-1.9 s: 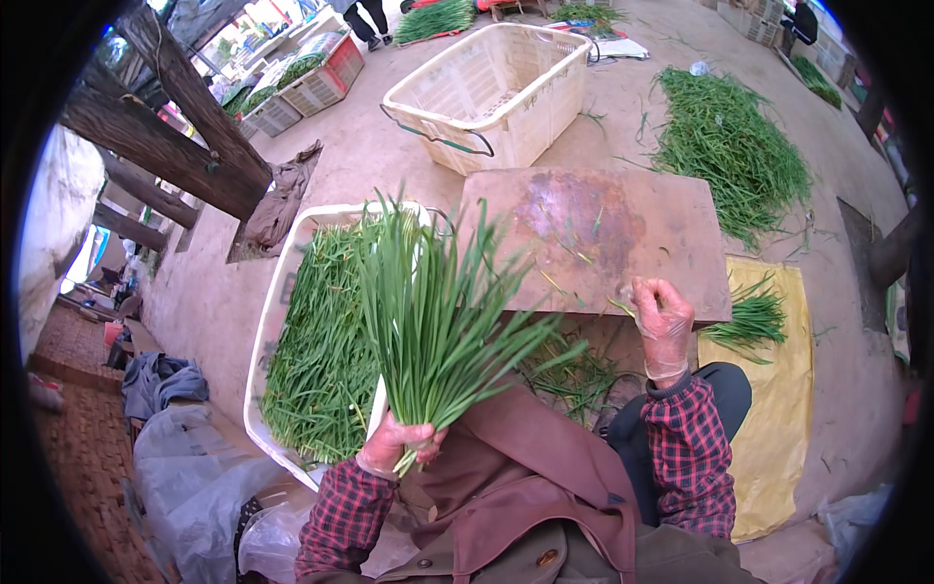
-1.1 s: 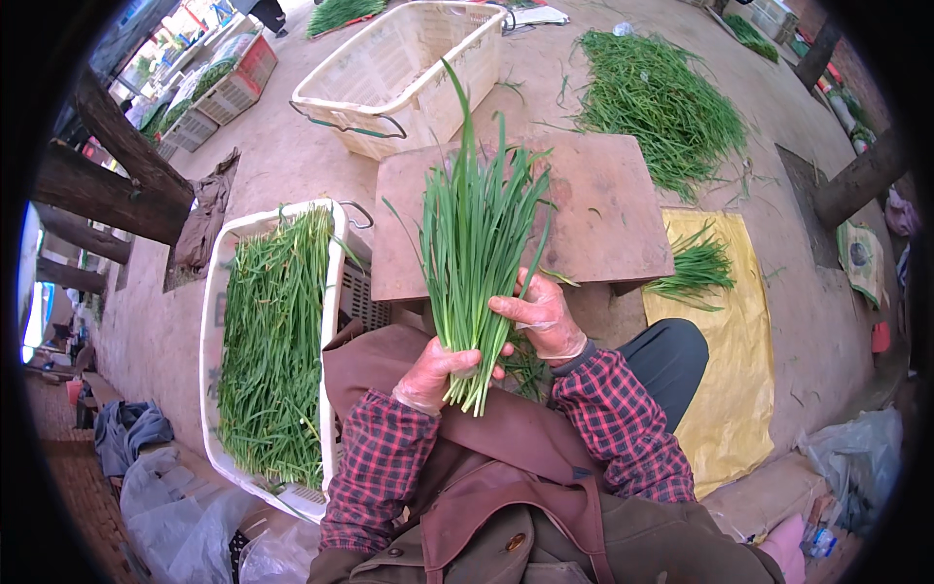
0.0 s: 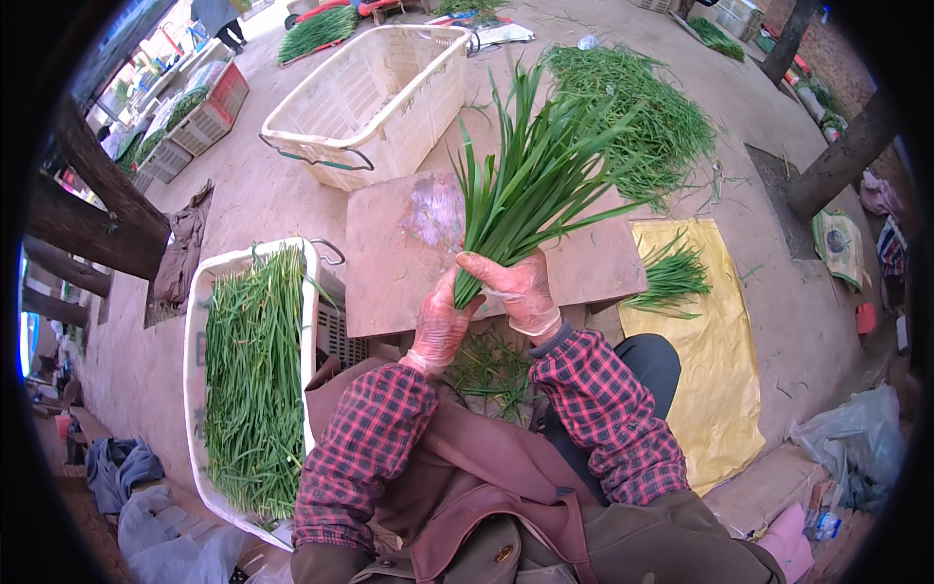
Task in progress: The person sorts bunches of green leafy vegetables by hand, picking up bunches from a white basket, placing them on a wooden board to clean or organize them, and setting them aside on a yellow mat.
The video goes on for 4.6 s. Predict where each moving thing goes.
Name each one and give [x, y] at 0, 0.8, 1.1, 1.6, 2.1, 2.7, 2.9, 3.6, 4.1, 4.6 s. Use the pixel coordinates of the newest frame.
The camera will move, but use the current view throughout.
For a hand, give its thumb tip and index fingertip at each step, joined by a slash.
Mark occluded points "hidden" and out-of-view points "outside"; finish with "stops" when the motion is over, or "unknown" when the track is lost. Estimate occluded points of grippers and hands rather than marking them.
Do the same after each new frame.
tidy bunch of green chives: [521, 197] [716, 189] [771, 300] [725, 265] [653, 287] stops
large bunch of untrimmed chives: hidden hidden hidden hidden hidden hidden hidden [284, 298] [279, 308] [264, 333]
left hand: [483, 302]/[470, 261] [491, 293]/[463, 235] [430, 296]/[419, 262] [365, 298]/[354, 275] [390, 287]/[380, 265] [402, 305]/[400, 278] [388, 332]/[383, 312] [317, 342]/[277, 312] [287, 337]/[271, 324] [261, 354]/[268, 351]
right hand: [464, 262]/[473, 243] [673, 185]/[669, 183] [686, 306]/[688, 308] [656, 306]/[659, 317] [644, 325]/[643, 328] [678, 318]/[673, 317] [684, 260]/[677, 255] [610, 297]/[609, 303] stops

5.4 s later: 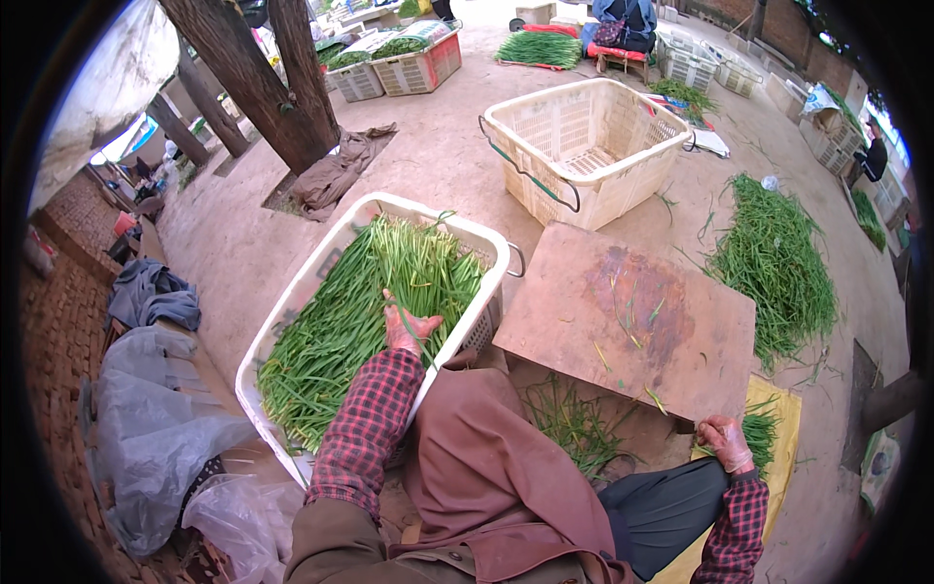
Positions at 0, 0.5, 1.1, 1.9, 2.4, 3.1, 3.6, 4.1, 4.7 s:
large bunch of untrimmed chives: [413, 277] [405, 282] [402, 282] [486, 332] [632, 297] [602, 307] [602, 307] [602, 307] [611, 312]
left hand: [438, 318]/[387, 298] [421, 313]/[397, 309] [412, 316]/[387, 301] [450, 339]/[452, 300] [605, 285]/[631, 267] [424, 305]/[421, 299] [446, 303]/[443, 300] [539, 246]/[551, 234] [574, 335]/[570, 325]
right hand: [703, 426]/[699, 432] [706, 427]/[702, 433] [701, 424]/[698, 430] [569, 300]/[523, 313] [683, 339]/[670, 322] [688, 353]/[698, 337] [676, 386]/[670, 379] [663, 387]/[660, 377] [641, 382]/[644, 374]

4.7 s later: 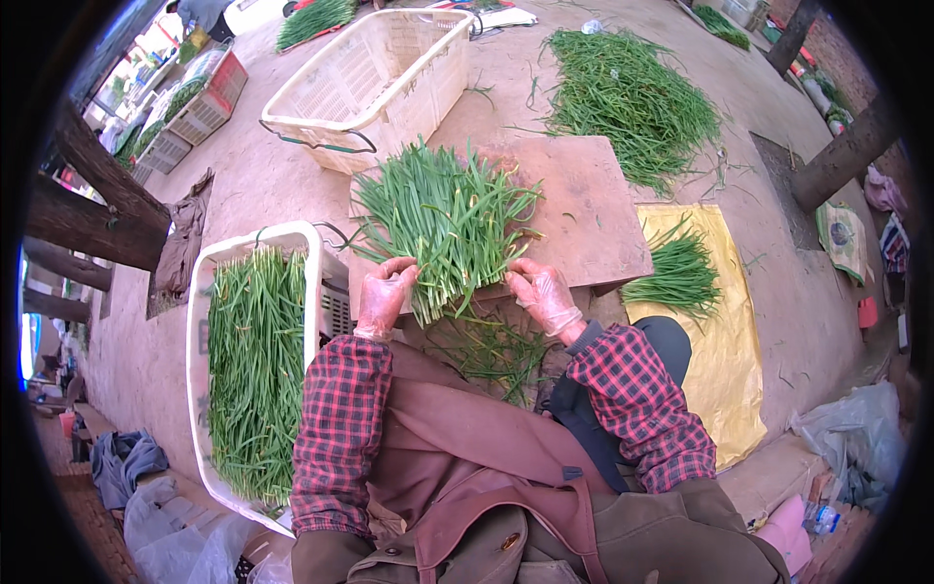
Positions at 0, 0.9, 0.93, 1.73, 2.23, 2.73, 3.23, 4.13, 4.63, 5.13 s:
large bunch of untrimmed chives: [445, 226] [414, 230] [414, 231] [427, 228] [423, 226] [421, 228] [427, 231] [436, 220] [422, 224] [424, 222]
small handful of chives: hidden hidden hidden hidden hidden [499, 188] [546, 139] [494, 216] [546, 100] hidden
left hand: [417, 270]/[413, 261] [394, 257]/[395, 257] [397, 257]/[398, 257] [398, 257]/[389, 261] [405, 265]/[385, 254] [405, 268]/[377, 259] [380, 266]/[350, 254] [466, 287]/[462, 253] [456, 295]/[447, 264] [455, 297]/[446, 266]
right hand: [509, 276]/[512, 266] [442, 284]/[446, 257] [445, 283]/[452, 255] [491, 255]/[497, 248] [467, 257]/[480, 251] [529, 203]/[525, 214] [584, 182]/[575, 189] [500, 251]/[505, 251] [579, 123]/[575, 132] [489, 259]/[492, 268]

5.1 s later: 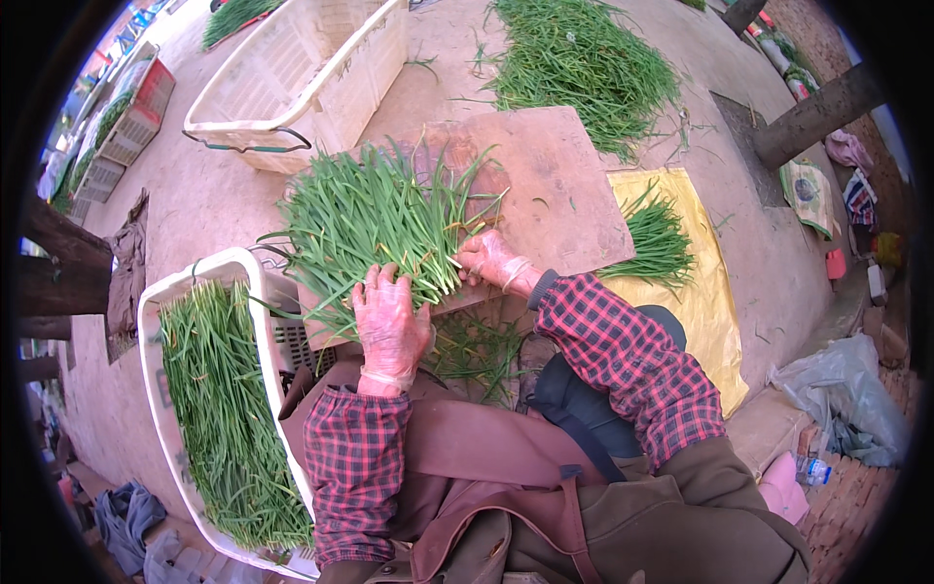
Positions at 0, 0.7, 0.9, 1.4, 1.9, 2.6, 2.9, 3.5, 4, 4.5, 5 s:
large bunch of untrimmed chives: [376, 226] [373, 228] [374, 226] [374, 226] [369, 229] [374, 224] [373, 224] [372, 227] [358, 221] [354, 227] [368, 229]
small handful of chives: hidden hidden hidden [518, 133] [498, 118] [430, 197] hidden hidden hidden hidden hidden
left hand: [423, 309]/[409, 276] [422, 310]/[406, 280] [420, 310]/[404, 280] [420, 310]/[405, 279] [416, 310]/[403, 278] [421, 305]/[398, 259] [424, 301]/[395, 253] [396, 287]/[394, 270] [392, 285]/[396, 257] [395, 292]/[399, 262] [398, 290]/[391, 258]
right hand: [454, 257]/[458, 266] [518, 192]/[521, 204] [471, 255]/[486, 255] [544, 171]/[546, 177] [543, 156]/[538, 161] [465, 213]/[466, 223] [452, 230]/[457, 233] [454, 263]/[455, 262] [415, 293]/[413, 277] [427, 288]/[431, 273] [455, 267]/[461, 250]

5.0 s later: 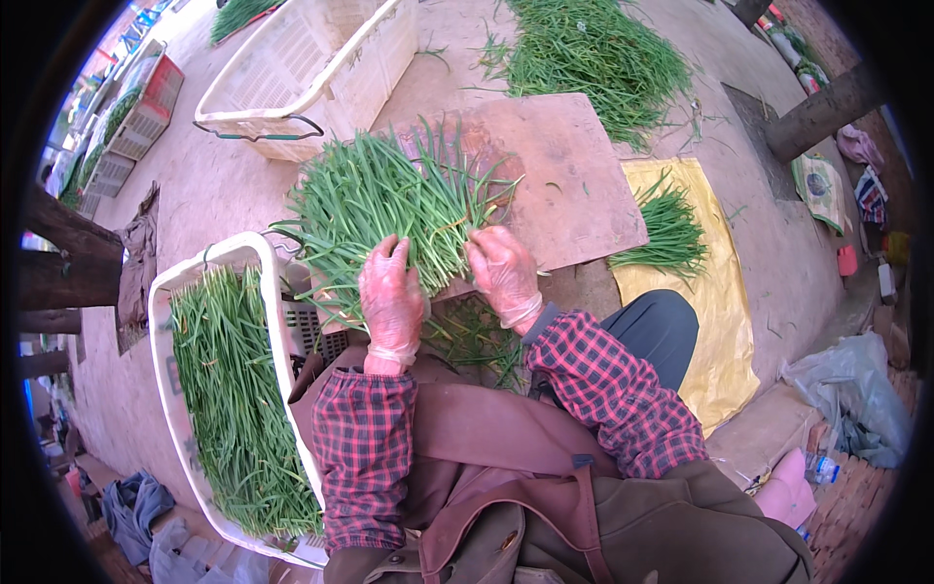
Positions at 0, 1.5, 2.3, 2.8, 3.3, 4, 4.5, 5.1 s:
large bunch of untrimmed chives: [382, 212] [380, 214] [370, 223] [386, 227] [389, 220] [388, 215] [397, 227] [397, 227]
small handful of chives: hidden [530, 68] [371, 225] hidden hidden hidden hidden hidden
few chive stalks: hidden hidden hidden hidden hidden [483, 198] [582, 137] [469, 259]
left hand: [412, 273]/[405, 241] [410, 267]/[404, 243] [322, 282]/[309, 260] [338, 273]/[325, 255] [380, 271]/[385, 259] [396, 280]/[396, 270] [384, 269]/[381, 260] [486, 287]/[500, 265]
right hand: [470, 250]/[475, 233] [574, 124]/[551, 130] [418, 257]/[433, 235] [465, 241]/[462, 230] [466, 269]/[473, 253] [501, 208]/[502, 212] [614, 146]/[605, 150] [510, 289]/[502, 280]

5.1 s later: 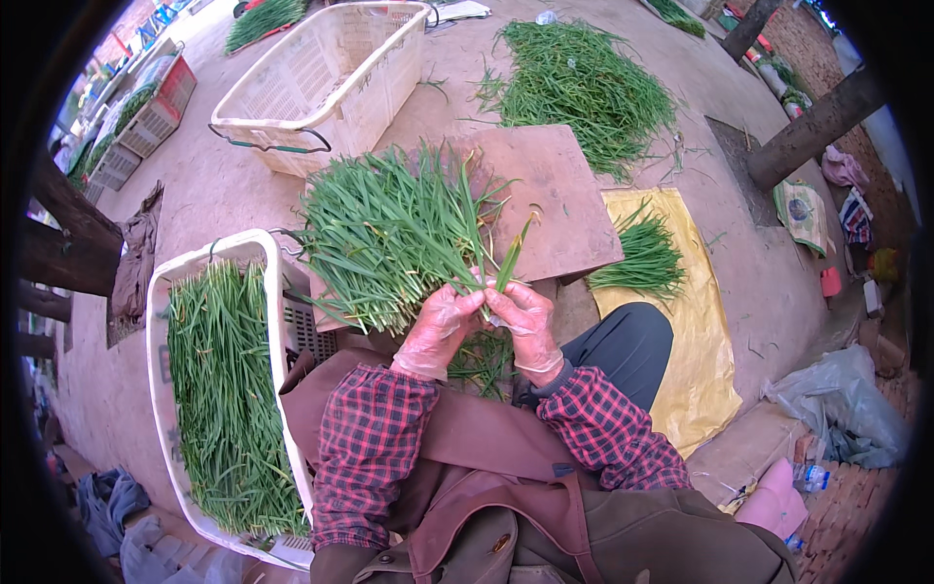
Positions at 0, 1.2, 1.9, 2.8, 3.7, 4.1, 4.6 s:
few chive stalks: [455, 263] [461, 270] [445, 250] [291, 246] [303, 266] [355, 269] [360, 260]
sprig of long chive leaves: hidden hidden hidden hidden [479, 166] [414, 258] [381, 259]
left hand: [470, 287]/[483, 271] [466, 295]/[475, 271] [462, 284]/[456, 262] [344, 276]/[352, 265] [349, 278]/[370, 276] [401, 283]/[413, 278] [397, 282]/[393, 279]
right hand: [492, 290]/[484, 283] [491, 299]/[479, 304] [530, 311]/[524, 313] [439, 287]/[455, 287] [513, 239]/[498, 251] [434, 302]/[442, 303] [454, 292]/[447, 303]

